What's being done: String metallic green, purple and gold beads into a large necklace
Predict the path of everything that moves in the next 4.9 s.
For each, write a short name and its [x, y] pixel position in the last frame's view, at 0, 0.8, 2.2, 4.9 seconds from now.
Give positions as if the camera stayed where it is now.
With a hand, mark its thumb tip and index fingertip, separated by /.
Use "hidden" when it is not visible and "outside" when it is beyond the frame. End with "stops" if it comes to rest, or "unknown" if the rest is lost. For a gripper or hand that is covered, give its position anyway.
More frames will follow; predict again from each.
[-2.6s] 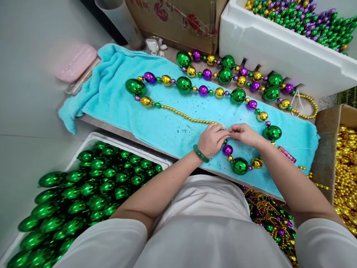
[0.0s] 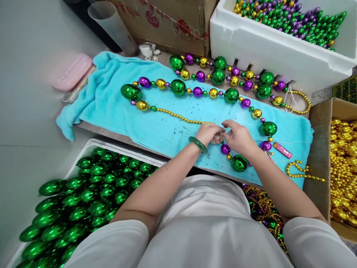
large green, purple and gold bead necklace: [199, 113] [198, 114] [199, 114] [191, 124]
left hand: [225, 131]/[224, 132] [221, 134]/[220, 122] [209, 140]/[208, 142] unknown
right hand: [224, 133]/[221, 125] [223, 134]/[221, 136] [239, 132]/[241, 135] [266, 123]/[265, 125]

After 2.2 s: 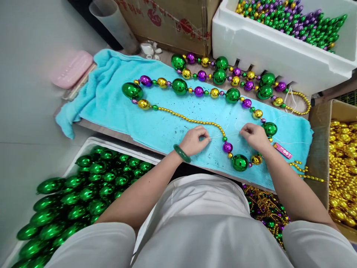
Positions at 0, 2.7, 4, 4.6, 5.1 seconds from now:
large green, purple and gold bead necklace: [200, 113] [194, 123] [218, 123] [214, 126] [212, 126]
small thread snips: hidden hidden [279, 158] [249, 152] [246, 152]
right hand: [239, 132]/[241, 135] [268, 123]/[267, 125] [269, 156]/[262, 149] [234, 148]/[229, 140] [232, 148]/[227, 141]

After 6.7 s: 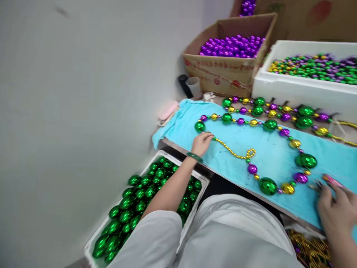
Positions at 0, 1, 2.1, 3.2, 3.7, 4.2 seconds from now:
large green, purple and gold bead necklace: [257, 147] [249, 142] [256, 143] [256, 142] [259, 139] [260, 139]
pink lighter: [334, 183] outside [279, 159] [290, 159] stops
left hand: [214, 136]/[216, 136] [249, 157]/[259, 151] [261, 158]/[263, 158] [274, 158]/[270, 149] [281, 156]/[273, 146] [284, 158]/[276, 146]

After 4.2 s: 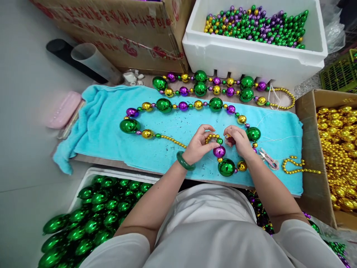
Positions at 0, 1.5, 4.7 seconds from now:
large green, purple and gold bead necklace: [194, 130] [194, 132] outside
pink lighter: [231, 139] [236, 136] [276, 139]
left hand: [220, 145]/[213, 132] [221, 149]/[215, 132] [316, 252]/[309, 240]
right hand: [227, 130]/[226, 136] [231, 133]/[231, 134] outside

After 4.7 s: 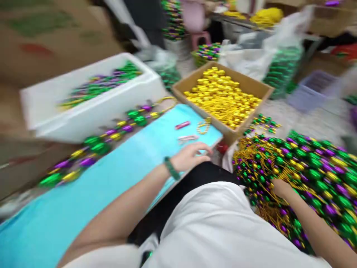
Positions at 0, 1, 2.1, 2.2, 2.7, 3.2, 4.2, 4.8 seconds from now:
white thread offcuts: hidden hidden [150, 170] [148, 170] [158, 163] [158, 165] [157, 167] [165, 167]
left hand: [211, 159]/[211, 157] [169, 174]/[173, 172] [107, 195]/[108, 195] [104, 195]/[105, 195] [140, 174]/[142, 175] [144, 176]/[143, 178] [151, 168]/[154, 170] [160, 172]/[164, 173]
right hand: [270, 183]/[268, 181] [139, 142]/[143, 141] [178, 155]/[179, 155] [178, 155]/[179, 155] [178, 153]/[177, 153] [172, 156]/[173, 157] [162, 170]/[160, 172] [170, 159]/[170, 161]

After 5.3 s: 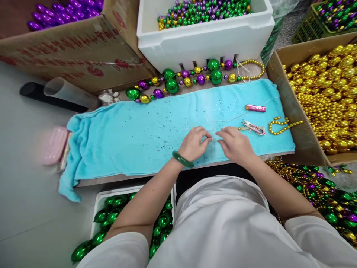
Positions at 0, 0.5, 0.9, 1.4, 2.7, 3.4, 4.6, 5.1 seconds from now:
long white thread: [226, 111] [226, 111] [226, 111] [226, 111] [231, 108] [224, 104] [251, 117] [198, 109]
white thread offcuts: [214, 138] [243, 155] [266, 168] [262, 166] hidden hidden hidden hidden
long thin beading needle: hidden hidden hidden hidden hidden hidden [234, 122] [146, 110]
left hand: [210, 139]/[211, 141] [244, 159]/[244, 161] [255, 159]/[255, 159] [216, 139]/[217, 140] [203, 124]/[205, 125] [239, 117]/[238, 120] [229, 123]/[233, 124] [154, 111]/[156, 114]
right hand: [222, 139]/[217, 135] [249, 161]/[243, 158] [271, 169]/[267, 171] [262, 170]/[263, 173] [267, 97]/[262, 99] [238, 86]/[237, 87] unknown

